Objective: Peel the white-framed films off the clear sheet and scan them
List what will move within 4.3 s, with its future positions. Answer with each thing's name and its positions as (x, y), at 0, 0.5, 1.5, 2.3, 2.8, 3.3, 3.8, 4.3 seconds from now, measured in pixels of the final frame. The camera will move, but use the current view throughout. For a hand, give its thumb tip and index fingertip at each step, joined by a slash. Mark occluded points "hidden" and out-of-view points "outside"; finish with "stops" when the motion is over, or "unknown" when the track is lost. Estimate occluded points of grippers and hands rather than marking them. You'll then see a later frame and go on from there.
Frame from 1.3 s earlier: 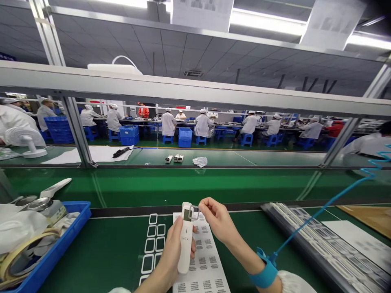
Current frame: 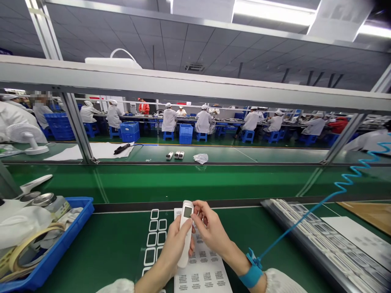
white handheld thermometer: (185, 233) (179, 250) (181, 251) (172, 278) (178, 285) (177, 291) (175, 292) (173, 290)
white-framed screen film: (188, 212) (184, 221) (183, 221) (174, 233) (179, 242) stops
left hand: (194, 216)/(193, 226) (194, 240)/(188, 225) (195, 244)/(187, 228) (187, 252)/(181, 241) (189, 261)/(185, 251) (190, 262)/(186, 254) (185, 254)/(185, 255) (181, 250)/(182, 249)
right hand: (195, 215)/(193, 207) outside outside (187, 244)/(188, 250) (184, 238)/(186, 244) (185, 237)/(186, 245) stops

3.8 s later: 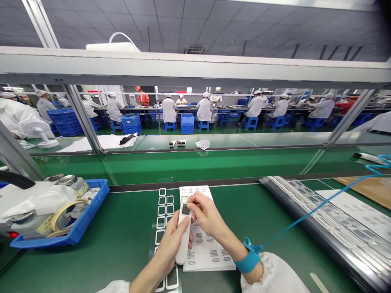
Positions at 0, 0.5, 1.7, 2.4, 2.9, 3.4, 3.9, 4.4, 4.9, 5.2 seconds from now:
white handheld thermometer: (184, 230) (181, 231) (202, 160) (154, 161) stops
clear sheet of white-framed films: (163, 240) (163, 240) (163, 240) (175, 215) (167, 224) (155, 227) (148, 222) (143, 225) (163, 221) (169, 219)
white-framed screen film: (162, 192) (162, 192) (162, 192) (166, 192) (162, 193) (165, 191) (164, 191) (168, 186) (215, 175) (213, 176)
left hand: (191, 214)/(191, 218) (187, 212)/(188, 214) (158, 188)/(158, 182) (159, 186)/(158, 179) (158, 182)/(157, 184) (161, 184)/(160, 182) (160, 184)/(158, 181) (158, 184)/(155, 182) stops
right hand: (189, 203)/(191, 209) (189, 203)/(189, 209) (208, 169)/(210, 165) (215, 180)/(213, 176) (214, 180)/(211, 178) (183, 180)/(182, 184) (169, 184)/(167, 189) (176, 181)/(176, 187) (220, 173)/(220, 177) (218, 174)/(218, 178)

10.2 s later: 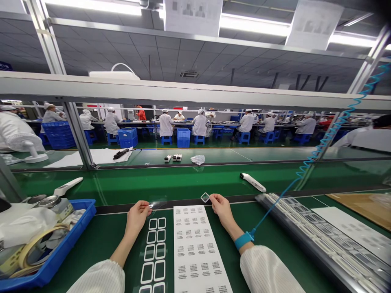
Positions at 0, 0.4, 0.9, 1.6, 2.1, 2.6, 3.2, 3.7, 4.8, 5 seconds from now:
white handheld thermometer: (253, 182) (253, 182) (253, 182) (231, 181) (217, 182) (160, 243) (140, 257) (141, 255) outside (162, 281)
clear sheet of white-framed films: (155, 251) (154, 251) (149, 292) stops
white-framed screen film: (205, 197) (205, 197) (205, 196) (242, 175) (222, 171) (173, 205) (176, 224) (177, 227) (181, 232) (188, 241)
left hand: (152, 204)/(149, 205) (152, 204)/(149, 204) (146, 205)/(146, 204) (146, 205)/(146, 205) (160, 205)/(158, 202) (167, 217)/(173, 219) (169, 226)/(182, 236) (173, 228)/(184, 242) (190, 240)/(189, 244) (198, 254)/(194, 246)
right hand: (209, 194)/(211, 199) (209, 195)/(210, 199) (210, 194)/(211, 198) (235, 188)/(240, 178) (223, 191)/(224, 175) (180, 230)/(177, 214) (182, 214)/(185, 221) (181, 217)/(183, 226) (204, 250)/(201, 249) (219, 283)/(213, 286)

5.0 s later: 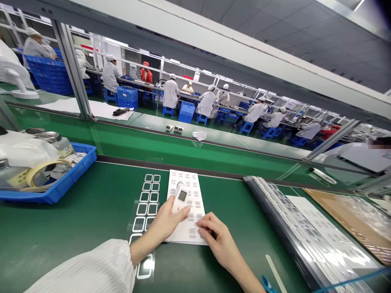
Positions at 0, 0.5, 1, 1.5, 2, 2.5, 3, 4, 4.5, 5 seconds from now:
white handheld thermometer: (179, 205) (178, 206) (178, 205) (178, 208) (178, 212) (179, 213) (178, 214) (177, 215) (177, 221) (169, 193)
small printed display sticker: hidden hidden hidden (187, 201) (182, 196) (183, 196) (183, 197) (182, 197) (182, 192) (182, 188)
left hand: (190, 205)/(186, 200) (189, 205)/(185, 201) (190, 210)/(184, 198) (189, 209)/(185, 200) (190, 205)/(185, 206) (191, 205)/(186, 207) (189, 203)/(185, 208) (186, 201)/(184, 208) (187, 197)/(186, 209) (158, 172)/(164, 184)
right hand: (201, 226)/(196, 228) (198, 225)/(198, 230) (197, 225)/(195, 231) (191, 199)/(192, 205) (189, 191)/(187, 196) (190, 191)/(189, 198) (190, 192)/(189, 198) (188, 192)/(186, 197) (185, 189)/(178, 190) (183, 193)/(184, 185)

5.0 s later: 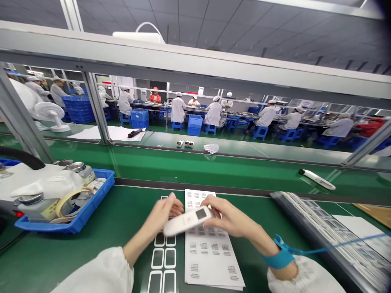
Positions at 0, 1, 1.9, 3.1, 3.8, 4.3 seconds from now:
white handheld thermometer: (188, 221) (153, 160) stops
clear sheet of white-framed films: (164, 247) (164, 247) (170, 231) (168, 231) (166, 235) (166, 237)
white-framed screen film: (173, 201) (173, 201) (176, 198) (181, 185) (180, 177) (177, 174)
left hand: (174, 195)/(180, 208) (158, 194)/(162, 188) (161, 191)/(158, 202) (161, 191)/(157, 201) (169, 194)/(170, 194) (170, 195)/(167, 200)
right hand: (203, 220)/(202, 209) (194, 185)/(192, 183) (183, 187)/(178, 193) (187, 185)/(187, 188) (179, 194)/(181, 181) (179, 199)/(180, 180)

